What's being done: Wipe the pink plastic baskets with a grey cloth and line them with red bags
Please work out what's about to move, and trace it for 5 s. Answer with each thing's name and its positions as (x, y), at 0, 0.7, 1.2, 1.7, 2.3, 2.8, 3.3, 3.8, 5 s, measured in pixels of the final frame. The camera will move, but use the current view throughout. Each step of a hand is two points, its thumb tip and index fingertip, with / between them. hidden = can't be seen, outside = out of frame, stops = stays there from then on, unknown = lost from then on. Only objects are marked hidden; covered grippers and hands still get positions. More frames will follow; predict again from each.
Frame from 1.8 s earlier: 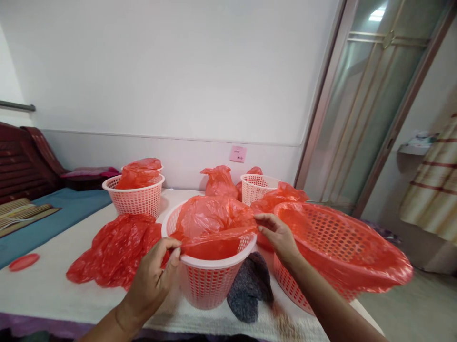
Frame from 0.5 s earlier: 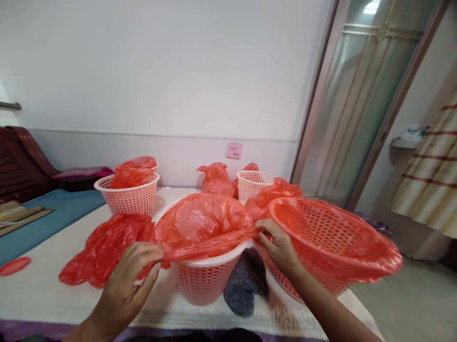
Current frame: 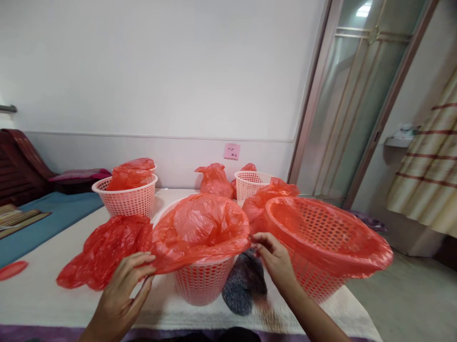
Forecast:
small pink plastic basket: (201, 260) (201, 260) (201, 260) (201, 260) (201, 261) (201, 261) (201, 259) (196, 254) (194, 271)
red plastic bag: (201, 231) (204, 231) (205, 232) (204, 232) (201, 229) (198, 230) (198, 228) (193, 249) (194, 265)
left hand: (149, 279)/(155, 271) (150, 276)/(154, 268) (152, 277)/(155, 271) (151, 279)/(155, 271) (161, 264)/(163, 262) (165, 269)/(162, 270) (141, 234)/(146, 236) (153, 205)/(148, 209) unknown
right hand: (253, 243)/(252, 240) (261, 233)/(262, 236) (260, 245)/(261, 245) (259, 232)/(253, 239) (240, 243)/(241, 242) (240, 250)/(241, 248) (240, 230)/(238, 230) (237, 252)/(237, 239) (244, 271)/(243, 259)

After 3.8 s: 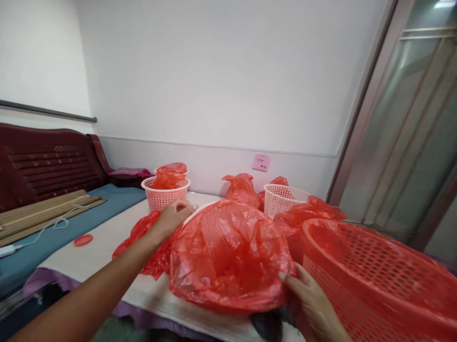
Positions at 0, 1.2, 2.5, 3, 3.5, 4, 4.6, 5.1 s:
small pink plastic basket: (230, 260) (225, 277) (229, 264) (227, 264) stops
red plastic bag: (231, 255) (229, 271) (233, 239) (230, 233) stops
right hand: (277, 268)/(275, 254) (284, 290)/(280, 277) (274, 259)/(275, 255) (273, 250)/(273, 246) (271, 248)/(272, 244) (270, 250)/(272, 247) (269, 257)/(272, 259) (268, 246)/(269, 238)

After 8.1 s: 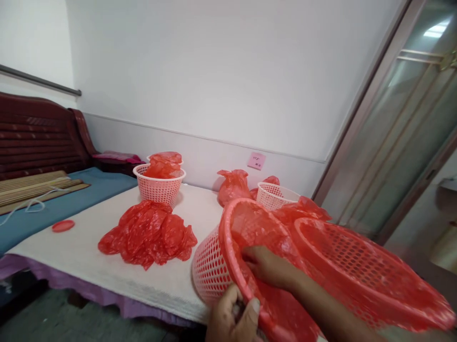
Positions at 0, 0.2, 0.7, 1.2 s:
small pink plastic basket: (241, 267) (232, 254) (227, 253) (225, 253)
red plastic bag: (263, 258) (241, 235) (230, 230) (227, 228)
left hand: (260, 288)/(253, 303) (238, 250)/(235, 260) (215, 258)/(205, 257) (222, 267)/(207, 262)
right hand: (245, 258)/(249, 266) (259, 265)/(257, 273) (242, 269)/(233, 262) (235, 271)/(224, 251)

